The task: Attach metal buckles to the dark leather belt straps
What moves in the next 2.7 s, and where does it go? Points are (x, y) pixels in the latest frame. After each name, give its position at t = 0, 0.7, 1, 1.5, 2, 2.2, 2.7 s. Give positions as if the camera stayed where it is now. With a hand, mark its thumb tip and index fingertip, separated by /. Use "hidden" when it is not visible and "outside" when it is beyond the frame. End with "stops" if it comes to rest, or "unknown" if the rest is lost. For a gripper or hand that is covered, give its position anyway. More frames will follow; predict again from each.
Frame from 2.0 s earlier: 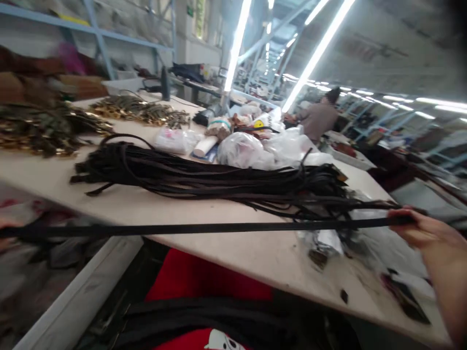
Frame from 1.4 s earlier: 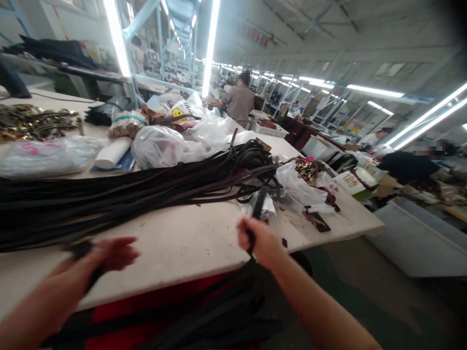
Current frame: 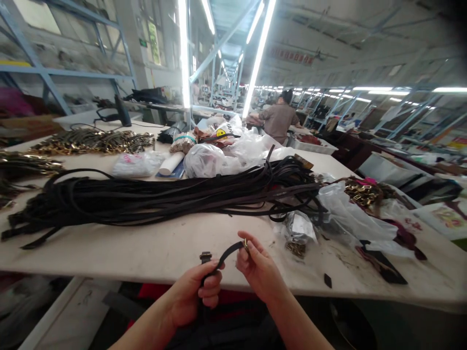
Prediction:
dark leather strap with buckle: (204, 297) (203, 277) (135, 264) (138, 262) (132, 265) (134, 268) (142, 270)
small brass metal ring: (246, 244) (222, 261) (235, 307) (263, 314) hidden hidden hidden
left hand: (218, 262)/(221, 269) (220, 253)/(216, 272) (213, 241)/(219, 243) (210, 248)/(222, 237) (212, 252)/(220, 255) (216, 259)/(218, 250) (227, 271)/(219, 275)
right hand: (247, 243)/(240, 233) (226, 259)/(220, 252) (233, 243)/(228, 249) (221, 249)/(223, 262) (216, 247)/(217, 256) (216, 250)/(212, 250) (230, 278)/(218, 286)

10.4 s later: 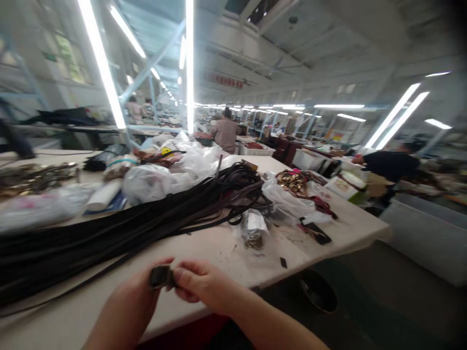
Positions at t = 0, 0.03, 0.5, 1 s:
dark leather strap with buckle: (162, 277) (164, 278) (164, 285) (168, 310)
right hand: (171, 274)/(170, 291) (170, 276)/(169, 293) (167, 276)/(163, 278) (167, 307)/(153, 315)

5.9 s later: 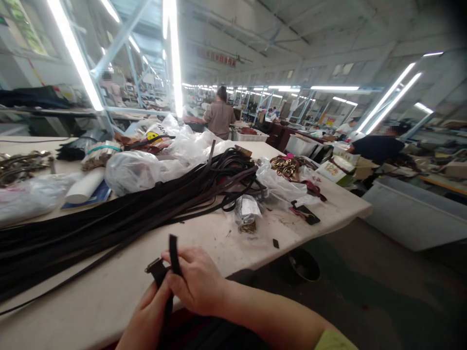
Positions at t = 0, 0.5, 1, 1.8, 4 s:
dark leather strap with buckle: (168, 287) (159, 281) (154, 292) (143, 331) (86, 336)
small brass metal ring: hidden hidden (246, 223) (185, 281) hidden
left hand: (171, 273)/(175, 282) (168, 264)/(165, 288) (169, 278)/(168, 282) (160, 298)/(152, 318) (177, 290)/(168, 300)
right hand: (166, 285)/(158, 260) (243, 226)/(246, 225) (247, 226)/(244, 225) (184, 284)/(188, 288) (187, 286)/(179, 285)

